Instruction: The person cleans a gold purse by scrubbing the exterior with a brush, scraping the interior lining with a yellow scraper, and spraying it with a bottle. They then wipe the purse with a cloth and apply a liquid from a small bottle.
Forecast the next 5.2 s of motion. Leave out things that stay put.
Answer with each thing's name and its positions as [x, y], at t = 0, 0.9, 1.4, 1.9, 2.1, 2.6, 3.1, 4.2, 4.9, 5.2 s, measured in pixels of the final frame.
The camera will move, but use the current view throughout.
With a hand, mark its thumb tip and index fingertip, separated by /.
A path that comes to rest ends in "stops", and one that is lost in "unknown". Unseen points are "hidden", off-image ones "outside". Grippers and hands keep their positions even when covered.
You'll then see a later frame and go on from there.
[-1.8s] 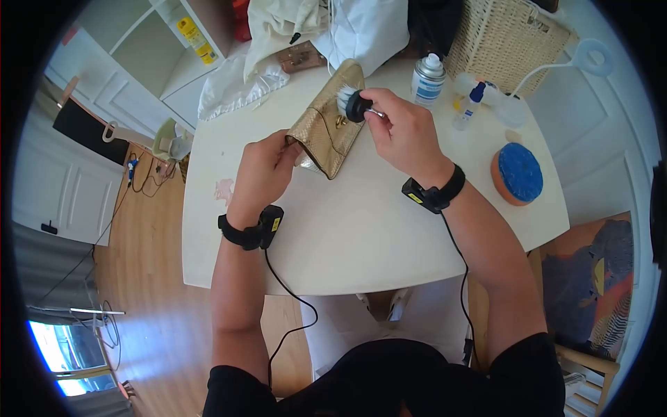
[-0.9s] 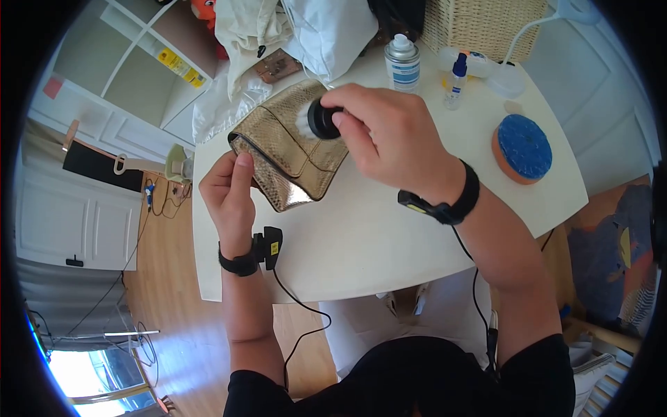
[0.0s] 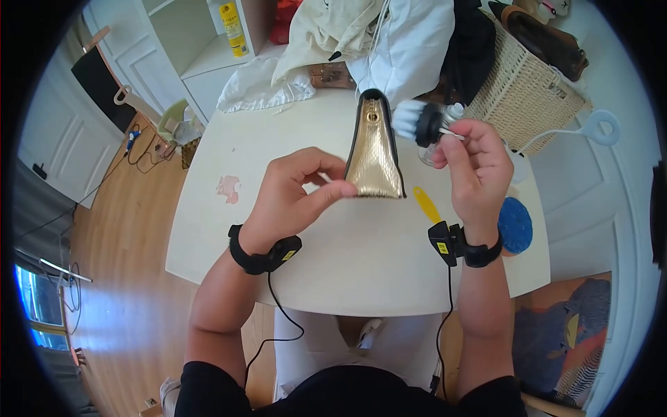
gold purse: [374, 151] [393, 142] [386, 172] [392, 147] [390, 144] [388, 140] [374, 138] [367, 128] [396, 166] [392, 164]
round black brush with white bristles: [421, 123] [387, 161] [398, 147] [408, 197] [426, 182] [435, 134] [432, 120] [386, 202] [446, 156] [430, 155]
left hand: [352, 192]/[347, 166] [359, 201]/[343, 200] [366, 220]/[349, 210] [365, 206]/[350, 200] [358, 192]/[351, 188] [351, 199]/[363, 174] [347, 190]/[355, 130] [290, 135]/[292, 110] [353, 195]/[373, 163] [354, 205]/[377, 173]
right hand: [445, 138]/[447, 131] [381, 189]/[395, 158] [391, 173]/[408, 137] [408, 212]/[412, 174] [420, 194]/[441, 153] [451, 136]/[443, 114] [429, 132]/[447, 116] [390, 218]/[376, 147] [445, 167]/[449, 159] [426, 160]/[434, 163]

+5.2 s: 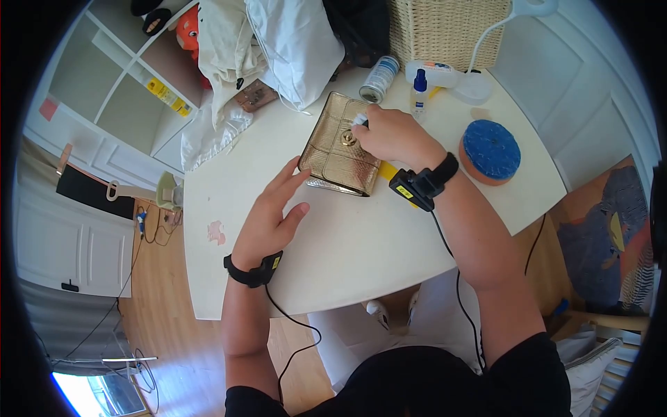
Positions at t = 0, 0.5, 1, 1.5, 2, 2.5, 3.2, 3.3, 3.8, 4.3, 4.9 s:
gold purse: [341, 146] [305, 188] [310, 188] [304, 189] [304, 189] [304, 189] [304, 189] [304, 189] [299, 187] [261, 150] [279, 172]
round black brush with white bristles: [362, 122] [370, 140] hidden hidden hidden hidden hidden hidden [385, 148] [284, 161] [307, 148]
white and blue spray can: [378, 79] [378, 79] [378, 79] [383, 74] [357, 136] [347, 121] [361, 98] [362, 99] [360, 93] stops
left hand: [303, 205]/[307, 169] [265, 190]/[263, 164] [268, 190]/[274, 169] [270, 191]/[273, 171] [246, 189]/[242, 179] [234, 172]/[234, 170] [249, 177]/[242, 168] [249, 178]/[241, 168] [240, 173]/[246, 181] [206, 173]/[209, 173] [225, 172]/[229, 194]
right hand: [357, 130]/[373, 127] [371, 157]/[378, 131] [355, 119]/[363, 94] [351, 118]/[359, 99] [343, 121]/[350, 116] [331, 115]/[354, 94] [355, 112]/[367, 76] [354, 112]/[368, 79] [396, 161]/[388, 130] [301, 159]/[302, 133] [316, 159]/[319, 126]

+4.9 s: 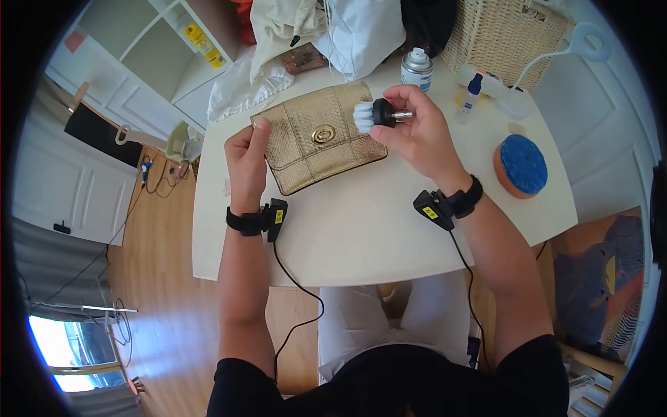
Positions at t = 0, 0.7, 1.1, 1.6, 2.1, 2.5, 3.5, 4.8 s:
gold purse: [319, 137] [318, 141] [326, 139] [320, 138] [315, 139] [307, 144] [302, 141] [271, 88]
round black brush with white bristles: [376, 114] [369, 127] [450, 137] [460, 141] [456, 142] [399, 152] [387, 163] [374, 121]
left hand: [267, 123]/[264, 147] [274, 122]/[272, 159] [268, 121]/[264, 154] [262, 120]/[263, 147] [258, 115]/[268, 124] [255, 114]/[268, 122] [248, 121]/[259, 118] [244, 124]/[261, 117]
right hand: [374, 129]/[380, 99] [363, 146]/[368, 110] [451, 148]/[454, 125] [384, 140]/[392, 135] [465, 134]/[468, 125] [410, 142]/[411, 140] [394, 156]/[391, 157] [392, 126]/[388, 121]

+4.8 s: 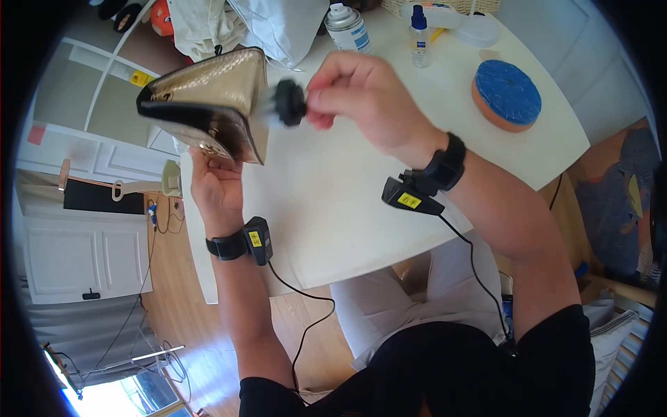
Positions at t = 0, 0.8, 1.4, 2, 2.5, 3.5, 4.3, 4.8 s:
gold purse: [208, 106] [277, 130] [284, 135] [282, 136] [286, 134] [260, 129] [270, 129] [287, 135]
round black brush with white bristles: [283, 103] [382, 86] [424, 84] stops
left hand: [194, 151]/[207, 138] [218, 144]/[214, 153] [280, 189]/[264, 125] [279, 197]/[266, 125] [278, 201]/[264, 124] [188, 157]/[211, 125] [188, 160]/[216, 120] [276, 164]/[261, 119]
right hand: [315, 99]/[308, 95] [349, 70]/[367, 64] [308, 141]/[318, 143] [311, 137]/[316, 134] [312, 111]/[314, 125] [310, 126]/[303, 116] [339, 173]/[349, 164] [324, 163]/[341, 156]

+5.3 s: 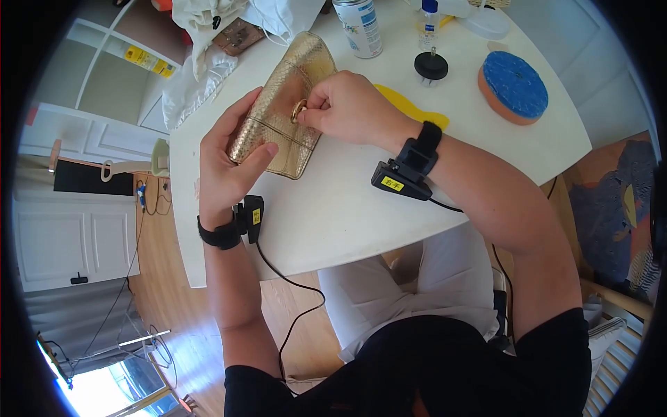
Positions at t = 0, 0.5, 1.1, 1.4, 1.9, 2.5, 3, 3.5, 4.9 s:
gold purse: [281, 107] [278, 109] [263, 99] [273, 107] [271, 109] [273, 108] [280, 111] stops
left hand: [270, 145]/[260, 92] [270, 143]/[257, 91] [237, 121]/[219, 91] [253, 124]/[237, 89] [254, 126]/[238, 91] [256, 129]/[240, 91] [263, 138]/[253, 95] stops
right hand: [303, 120]/[317, 118] [315, 116]/[314, 113] [305, 109]/[309, 107] [307, 109]/[312, 108] [302, 95]/[300, 98] [305, 110]/[313, 110] [304, 114]/[315, 124] [308, 119]/[322, 114] [307, 116]/[319, 117]

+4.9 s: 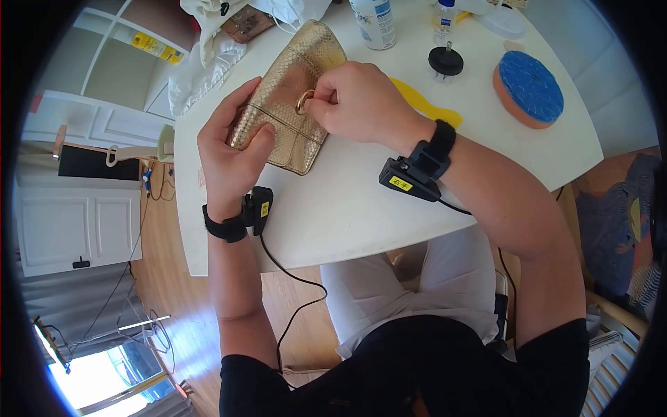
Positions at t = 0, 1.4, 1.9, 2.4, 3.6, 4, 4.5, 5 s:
gold purse: [287, 99] [274, 90] [281, 98] [276, 91] [220, 94] [234, 87] [231, 99] [236, 105]
round black brush with white bristles: [445, 62] [445, 62] [445, 62] [445, 62] [445, 62] [441, 61] [436, 61] [240, 105]
left hand: [264, 128]/[257, 84] [263, 162]/[237, 88] [280, 164]/[255, 94] [272, 157]/[242, 87] [155, 125]/[178, 104] [148, 128]/[170, 107] [150, 134]/[171, 112] [174, 118]/[197, 101]
right hand: [315, 106]/[327, 108] [320, 68]/[328, 73] [302, 84]/[314, 108] [321, 53]/[320, 74] [320, 107]/[310, 113] [346, 43]/[332, 26] [444, 77]/[439, 48] [257, 115]/[234, 81]

